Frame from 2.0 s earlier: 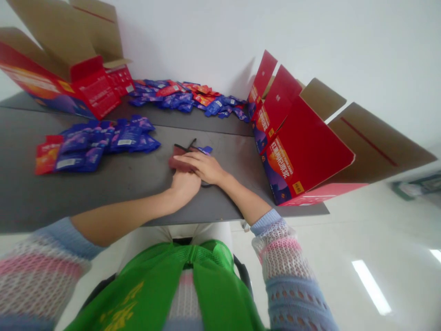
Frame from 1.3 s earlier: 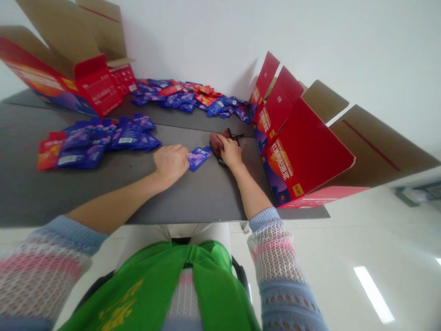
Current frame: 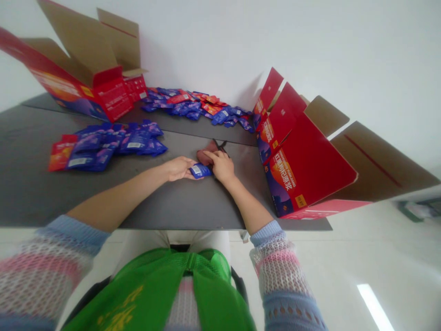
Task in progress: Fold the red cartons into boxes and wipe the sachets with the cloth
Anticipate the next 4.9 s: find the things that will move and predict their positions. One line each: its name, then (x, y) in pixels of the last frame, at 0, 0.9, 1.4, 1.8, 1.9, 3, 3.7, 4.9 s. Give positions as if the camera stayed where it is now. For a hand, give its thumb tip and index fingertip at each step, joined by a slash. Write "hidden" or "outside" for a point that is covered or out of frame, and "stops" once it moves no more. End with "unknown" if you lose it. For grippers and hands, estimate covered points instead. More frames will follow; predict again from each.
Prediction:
brown cloth with black trim: (209, 154) (198, 159) (222, 148) (206, 155) (211, 152) (207, 153) (215, 154) (217, 150)
right hand: (211, 160)/(204, 151) (205, 165)/(192, 160) (229, 151)/(220, 140) (214, 165)/(199, 154) (217, 162)/(205, 151) (213, 156)/(206, 144) (218, 155)/(210, 147) (220, 157)/(209, 153)

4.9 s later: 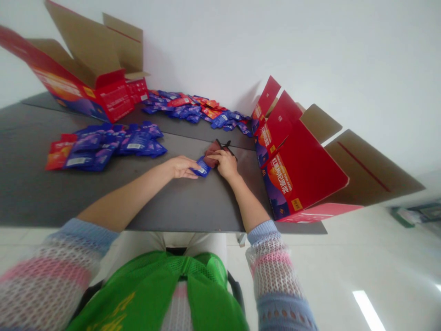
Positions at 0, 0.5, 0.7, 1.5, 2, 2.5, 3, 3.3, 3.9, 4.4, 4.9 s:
brown cloth with black trim: (216, 153) (228, 154) (227, 154) (228, 155) (229, 155) (224, 151) (226, 152) (225, 152) (223, 154) (227, 156) (218, 151)
blue sachet: (202, 167) (185, 142) (142, 110) hidden hidden hidden hidden hidden hidden hidden hidden
blue sachet: hidden hidden hidden hidden (222, 120) (222, 120) (218, 124) (216, 126) (213, 130) (206, 148) (199, 164)
left hand: (201, 170)/(201, 166) (175, 147)/(177, 140) (128, 119)/(127, 108) (149, 145)/(142, 143) (188, 145)/(192, 145) (219, 137)/(214, 129) (230, 127)/(223, 115) (225, 125)/(216, 117) (209, 133)/(209, 130) (203, 153)/(204, 146) (192, 157)/(198, 163)
right hand: (218, 160)/(208, 156) (229, 158)/(222, 151) (228, 159)/(222, 150) (229, 159)/(223, 151) (229, 160)/(222, 152) (223, 157)/(217, 149) (221, 158)/(216, 151) (220, 158)/(215, 151) (221, 158)/(215, 151) (224, 161)/(217, 151) (221, 158)/(216, 144)

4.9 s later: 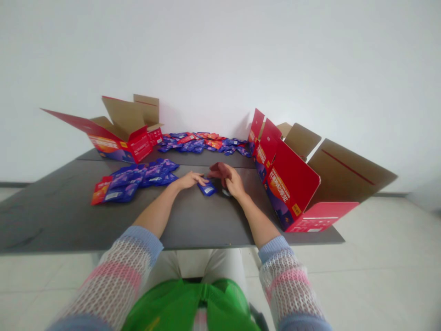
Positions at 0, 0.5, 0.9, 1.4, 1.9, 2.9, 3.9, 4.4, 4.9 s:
brown cloth with black trim: (220, 174) (207, 186) (211, 192) (209, 183) (216, 182) (213, 203) (217, 184) (220, 211) (215, 185)
blue sachet: (207, 188) (207, 181) (207, 176) (206, 194) (209, 191) (208, 184) (208, 192) stops
left hand: (200, 182)/(205, 187) (200, 179)/(204, 171) (207, 182)/(209, 174) stops
right hand: (224, 179)/(218, 168) (209, 200)/(198, 191) (213, 200)/(203, 200) (214, 186)/(206, 180) (219, 179)/(215, 174) (219, 206)/(205, 211) (221, 193)/(208, 185) (226, 213)/(212, 208) (221, 191)/(210, 181)

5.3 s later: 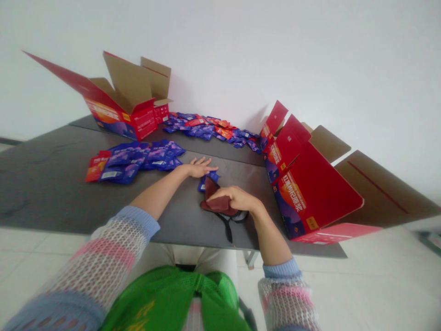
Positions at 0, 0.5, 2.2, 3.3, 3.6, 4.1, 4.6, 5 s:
brown cloth with black trim: (220, 201) (229, 172) hidden (242, 177) (228, 177) (232, 176) (228, 176) (222, 175)
blue sachet: (206, 182) hidden (213, 160) (222, 179) (214, 178) stops
right hand: (226, 204)/(207, 203) (232, 171)/(231, 155) unknown

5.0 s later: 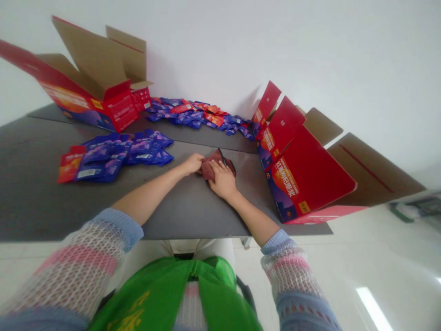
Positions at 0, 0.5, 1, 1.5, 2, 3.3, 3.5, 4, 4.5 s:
brown cloth with black trim: (215, 165) (234, 164) (215, 170) (215, 165) (229, 164) (242, 161) (216, 169) (221, 167) (236, 168)
left hand: (207, 167)/(209, 167) (208, 163)/(212, 165) (204, 166)/(207, 168) (205, 163)/(207, 166) (206, 163)/(211, 164) (206, 162)/(212, 164) (206, 165)/(209, 166) (211, 168)/(210, 158) (201, 162)/(200, 159)
right hand: (210, 178)/(210, 162) (231, 165)/(230, 160) (219, 182)/(205, 169) (222, 175)/(209, 168) (235, 171)/(224, 169) (245, 161)/(244, 155) (222, 173)/(217, 155) (218, 172)/(218, 164) (234, 168)/(236, 165)

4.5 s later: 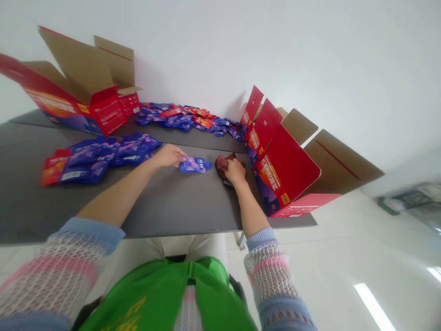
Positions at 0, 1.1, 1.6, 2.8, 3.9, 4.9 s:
brown cloth with black trim: (225, 167) (228, 167) (228, 164) (220, 162) (222, 162) (214, 156)
blue sachet: hidden hidden hidden hidden (195, 140) (198, 164)
left hand: (190, 162)/(189, 159) (146, 151)/(140, 151) (187, 150)/(187, 148) (206, 131)/(200, 124) (189, 143)/(185, 141) (191, 174)/(191, 164)
right hand: (223, 167)/(225, 164) (223, 167)/(226, 162) (223, 167)/(225, 163) (219, 166)/(217, 159) (217, 167)/(218, 159) (218, 163)/(216, 153)

